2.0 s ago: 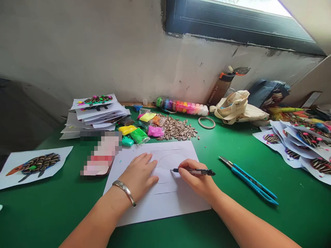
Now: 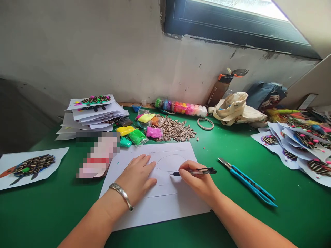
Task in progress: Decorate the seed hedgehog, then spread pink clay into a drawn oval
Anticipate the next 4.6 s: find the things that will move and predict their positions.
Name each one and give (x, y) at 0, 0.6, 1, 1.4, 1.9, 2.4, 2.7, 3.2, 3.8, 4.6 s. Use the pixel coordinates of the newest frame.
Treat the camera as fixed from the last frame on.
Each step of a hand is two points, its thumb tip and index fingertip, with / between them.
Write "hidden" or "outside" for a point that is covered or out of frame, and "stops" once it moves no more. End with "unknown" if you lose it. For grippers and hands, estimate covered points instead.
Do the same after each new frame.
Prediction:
black pen: (195, 172) (204, 169) (202, 169) (202, 170) (202, 169) (202, 169) (202, 169) (203, 168) (206, 161) (196, 162)
right hand: (182, 172)/(180, 177) (190, 168)/(189, 172) (189, 168)/(189, 173) (189, 168)/(188, 174) (190, 169)/(191, 176) (189, 167)/(189, 173) (190, 169)/(190, 174) (190, 167)/(190, 173) (203, 159)/(196, 145) (204, 160)/(194, 150)

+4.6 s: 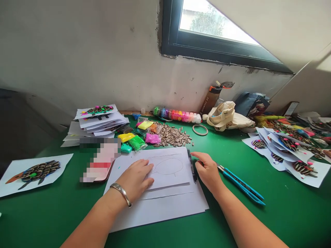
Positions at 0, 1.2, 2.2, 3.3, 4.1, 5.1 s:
bag of pink clay: (153, 138) (146, 138) (157, 171) (159, 172) (160, 173) (156, 169)
left hand: (151, 178)/(154, 167) (147, 165)/(151, 167) (162, 167)/(161, 171) (164, 170)/(161, 173) (164, 171)/(162, 169) (160, 164)/(157, 167)
right hand: (199, 163)/(190, 154) (150, 142)/(146, 139) (166, 159)/(160, 167) (162, 178)/(158, 171) (164, 176)/(160, 169) (160, 177)/(159, 156)

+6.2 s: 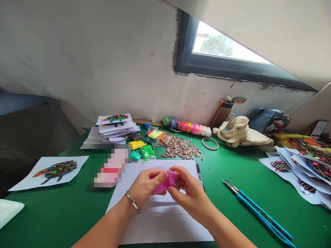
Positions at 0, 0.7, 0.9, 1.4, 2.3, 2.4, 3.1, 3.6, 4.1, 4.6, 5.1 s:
left hand: (169, 173)/(172, 178) (170, 174)/(173, 179) (170, 175)/(171, 180) (171, 176)/(170, 179) (170, 172)/(168, 178) (169, 172)/(168, 178) (173, 179)/(170, 180) (171, 176)/(169, 176) (172, 179)/(169, 179) (174, 177)/(170, 177) (175, 179)/(172, 178)
right hand: (170, 189)/(168, 173) (170, 191)/(166, 180) (169, 193)/(165, 179) (167, 193)/(167, 176) (167, 191)/(167, 176) (167, 191)/(166, 175) (170, 188)/(170, 191) (172, 191)/(168, 182) (172, 189)/(173, 190) stops

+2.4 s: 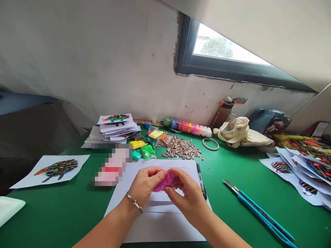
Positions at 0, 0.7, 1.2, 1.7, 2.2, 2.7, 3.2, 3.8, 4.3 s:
left hand: (170, 170)/(169, 176) (173, 178)/(171, 179) (171, 175)/(169, 174) (172, 177)/(170, 178) stops
right hand: (167, 189)/(167, 174) (170, 186)/(171, 190) (173, 190)/(169, 180) (173, 188)/(173, 189) (172, 185)/(171, 186) (175, 185)/(174, 187) (173, 183)/(173, 186) (174, 182)/(174, 185) (174, 182)/(177, 187)

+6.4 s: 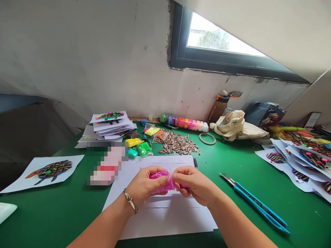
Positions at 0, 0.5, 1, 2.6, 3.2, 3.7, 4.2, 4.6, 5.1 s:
bag of pink clay: (162, 181) (164, 173) (161, 170) (147, 160) stops
piece of pink clay: (184, 186) (183, 180) (183, 175) hidden hidden hidden (157, 179) (155, 176) (158, 181)
left hand: (172, 177)/(170, 175) (171, 183)/(166, 157) (163, 172)/(165, 156) (148, 154)/(167, 145) (143, 152)/(164, 143) (138, 162)/(163, 148) (141, 151)/(162, 146) (140, 152)/(160, 151) (143, 150)/(164, 152)
right hand: (172, 177)/(177, 187) (172, 169)/(178, 180) (178, 161)/(174, 170) (152, 164)/(162, 142) (129, 212)/(141, 160) (121, 224)/(147, 161) (165, 164)/(158, 155) (156, 178)/(148, 182) (160, 180)/(154, 180)

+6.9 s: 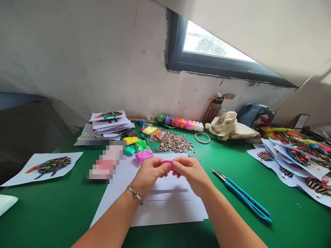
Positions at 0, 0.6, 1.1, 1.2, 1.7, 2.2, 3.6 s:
left hand: (173, 163)/(170, 169) (174, 164)/(171, 173) (172, 163)/(172, 161) (173, 163)/(171, 166) (171, 163)/(169, 167) (170, 158)/(172, 166) (172, 161)/(172, 165)
right hand: (172, 162)/(169, 164) (174, 157)/(170, 164) (172, 165)/(174, 170) (172, 163)/(171, 168) (173, 162)/(172, 168) (170, 167)/(172, 167) (171, 165)/(173, 170)

